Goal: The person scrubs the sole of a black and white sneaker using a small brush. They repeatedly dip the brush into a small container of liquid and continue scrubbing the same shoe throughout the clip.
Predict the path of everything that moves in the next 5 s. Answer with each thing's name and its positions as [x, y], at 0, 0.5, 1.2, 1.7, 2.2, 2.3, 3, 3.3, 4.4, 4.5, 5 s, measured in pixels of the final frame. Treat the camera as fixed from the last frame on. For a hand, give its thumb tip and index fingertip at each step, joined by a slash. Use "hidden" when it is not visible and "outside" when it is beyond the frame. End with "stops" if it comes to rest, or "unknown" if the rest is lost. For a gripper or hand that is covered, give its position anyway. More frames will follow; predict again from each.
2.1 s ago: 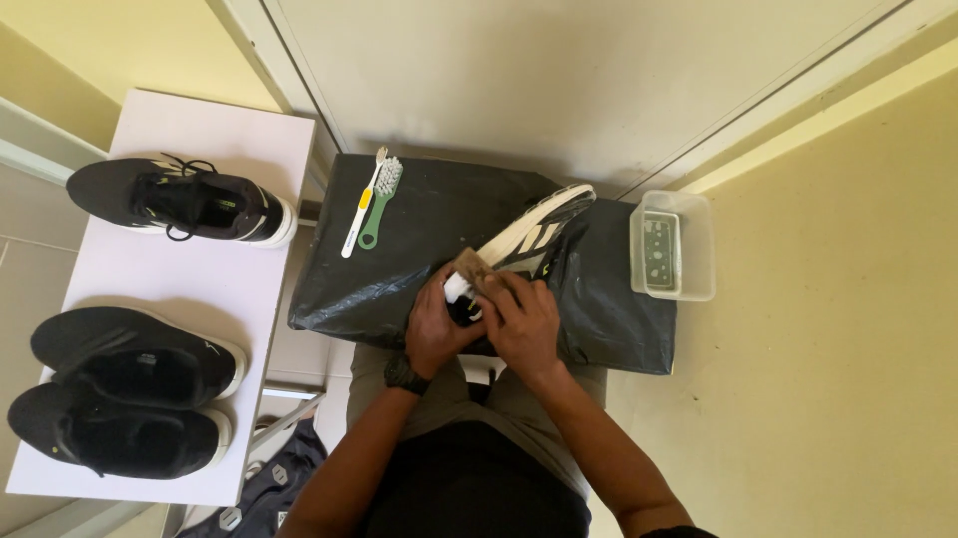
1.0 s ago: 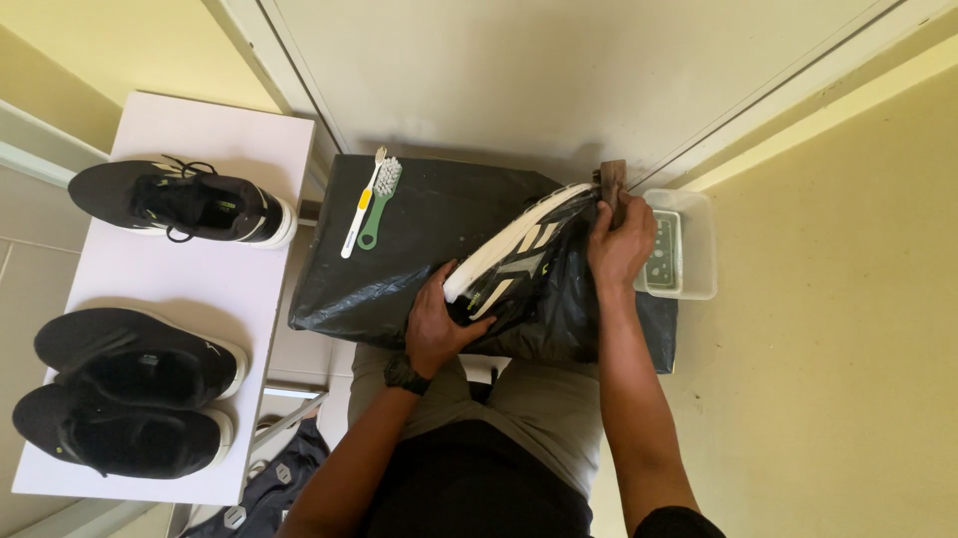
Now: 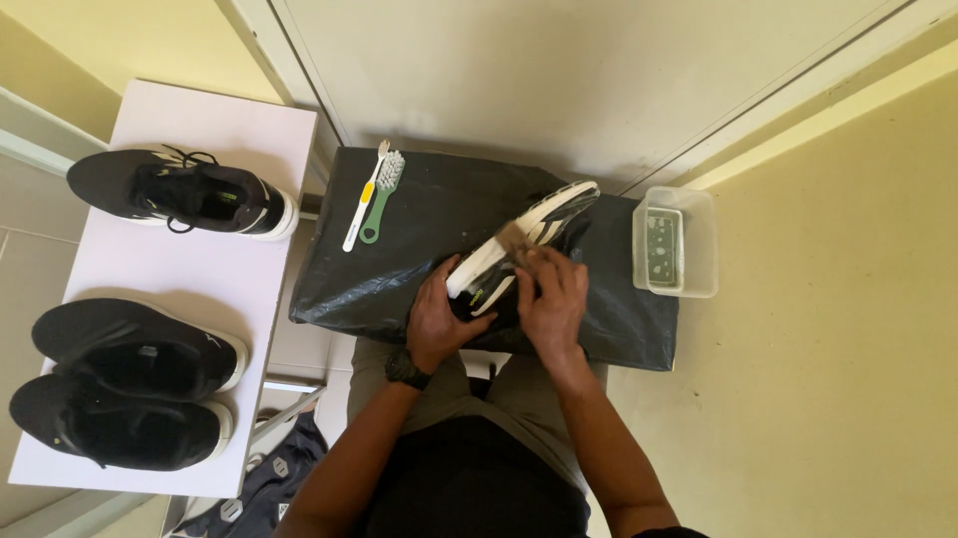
small brown scrubbing brush: [516, 245] [602, 195] [613, 192] [498, 261] [523, 234] [545, 219] [608, 189] [609, 189] [546, 229] [558, 217] [613, 196]
left hand: [494, 315]/[456, 258] [493, 314]/[453, 255] [493, 314]/[453, 255] [495, 313]/[454, 257] [494, 314]/[455, 256] [494, 313]/[454, 256] [493, 313]/[454, 256] [495, 314]/[454, 255] [490, 313]/[483, 235] [491, 293]/[483, 233] [491, 265]/[488, 236]
right hand: [516, 266]/[528, 258] [591, 212]/[610, 206] [602, 209]/[621, 202] [502, 282]/[509, 268] [525, 256]/[533, 249] [544, 240]/[555, 234] [599, 210]/[615, 202] [599, 208]/[615, 200] [542, 249]/[557, 240] [553, 236]/[568, 228] [601, 215]/[621, 210]

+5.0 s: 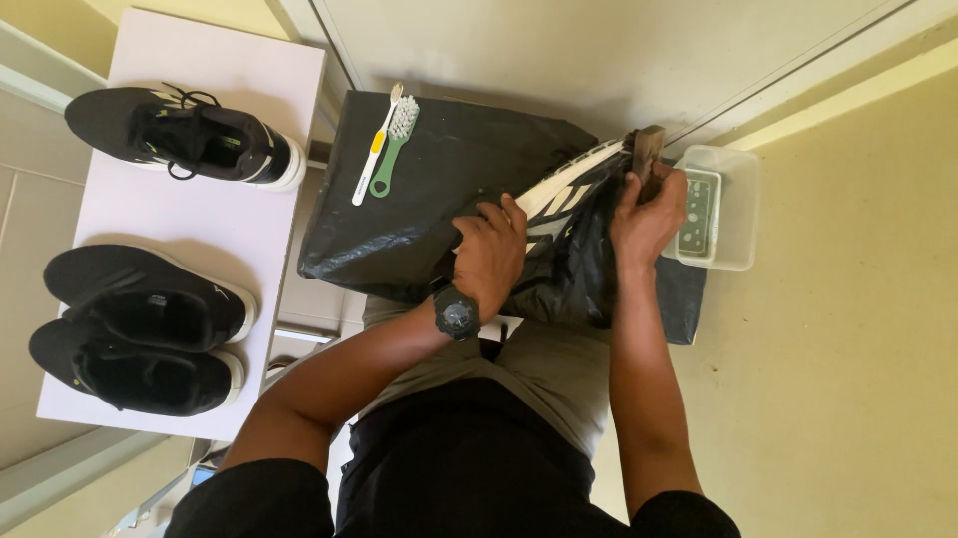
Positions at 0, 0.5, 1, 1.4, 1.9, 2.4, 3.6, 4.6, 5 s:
small brown scrubbing brush: [647, 155] [635, 172] [494, 242] [539, 193] [616, 155] [645, 145] [603, 162] [605, 178] [489, 234]
left hand: [507, 226]/[505, 195] [506, 227]/[505, 199] [497, 274]/[475, 213] [513, 275]/[474, 217] [513, 272]/[472, 216] stops
right hand: [631, 176]/[654, 171] [626, 193]/[646, 185] [499, 266]/[509, 250] [537, 219]/[549, 209] [607, 171]/[625, 164] [630, 166]/[650, 161] [592, 178]/[611, 172] [598, 203]/[619, 185] [499, 255]/[498, 236]

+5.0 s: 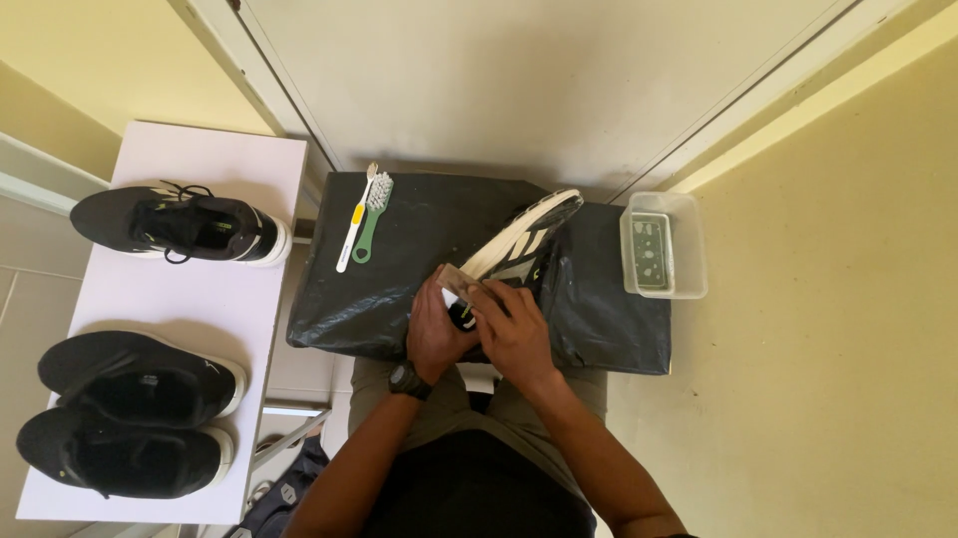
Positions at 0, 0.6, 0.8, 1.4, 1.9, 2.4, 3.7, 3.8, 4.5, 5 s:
small brown scrubbing brush: [461, 285] [561, 202] [586, 191] [567, 217] [464, 286] [551, 205] [459, 302] [458, 299] [553, 211] [594, 194]
right hand: [473, 304]/[469, 286] [557, 222]/[570, 210] [579, 212]/[593, 197] [564, 238]/[577, 223] [475, 305]/[473, 291] [555, 224]/[560, 211] [470, 324]/[469, 309] [472, 320]/[471, 306] [557, 228]/[562, 215] [585, 213]/[599, 200]

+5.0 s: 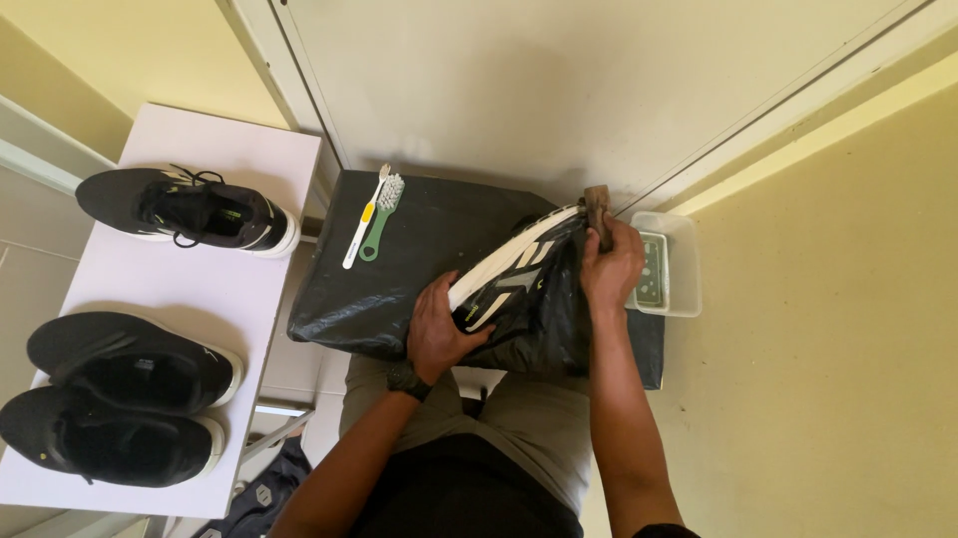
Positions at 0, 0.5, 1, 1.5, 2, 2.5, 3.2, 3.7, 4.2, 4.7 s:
small brown scrubbing brush: [599, 212] [605, 213] [472, 297] [565, 228] [594, 212] [597, 212] [469, 300] [552, 230] [596, 208] [601, 209]
right hand: [589, 230]/[604, 218] [601, 228]/[614, 216] [481, 317]/[480, 305] [562, 245]/[572, 236] [586, 232]/[600, 221] [591, 232]/[603, 221] [483, 323]/[481, 308] [552, 250]/[559, 238] [591, 229]/[604, 216] [596, 229]/[609, 215]

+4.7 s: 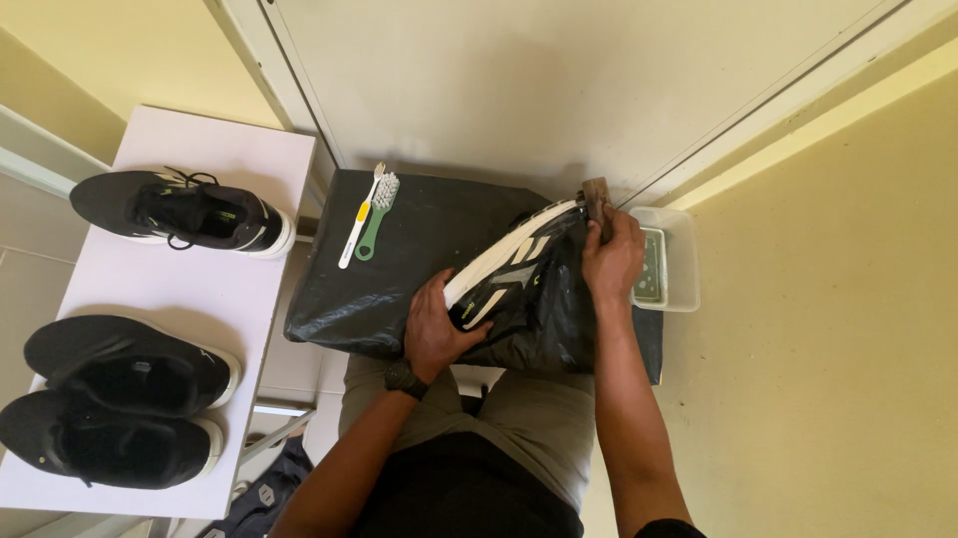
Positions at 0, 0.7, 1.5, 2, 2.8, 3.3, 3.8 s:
small brown scrubbing brush: [597, 205] [498, 274] [558, 222] [596, 209] [532, 245] [500, 253] [582, 206]
right hand: [592, 226]/[605, 211] [505, 300]/[509, 285] [558, 241]/[565, 230] [591, 226]/[604, 213] [532, 269]/[543, 252] [506, 278]/[510, 272] [580, 224]/[590, 213]

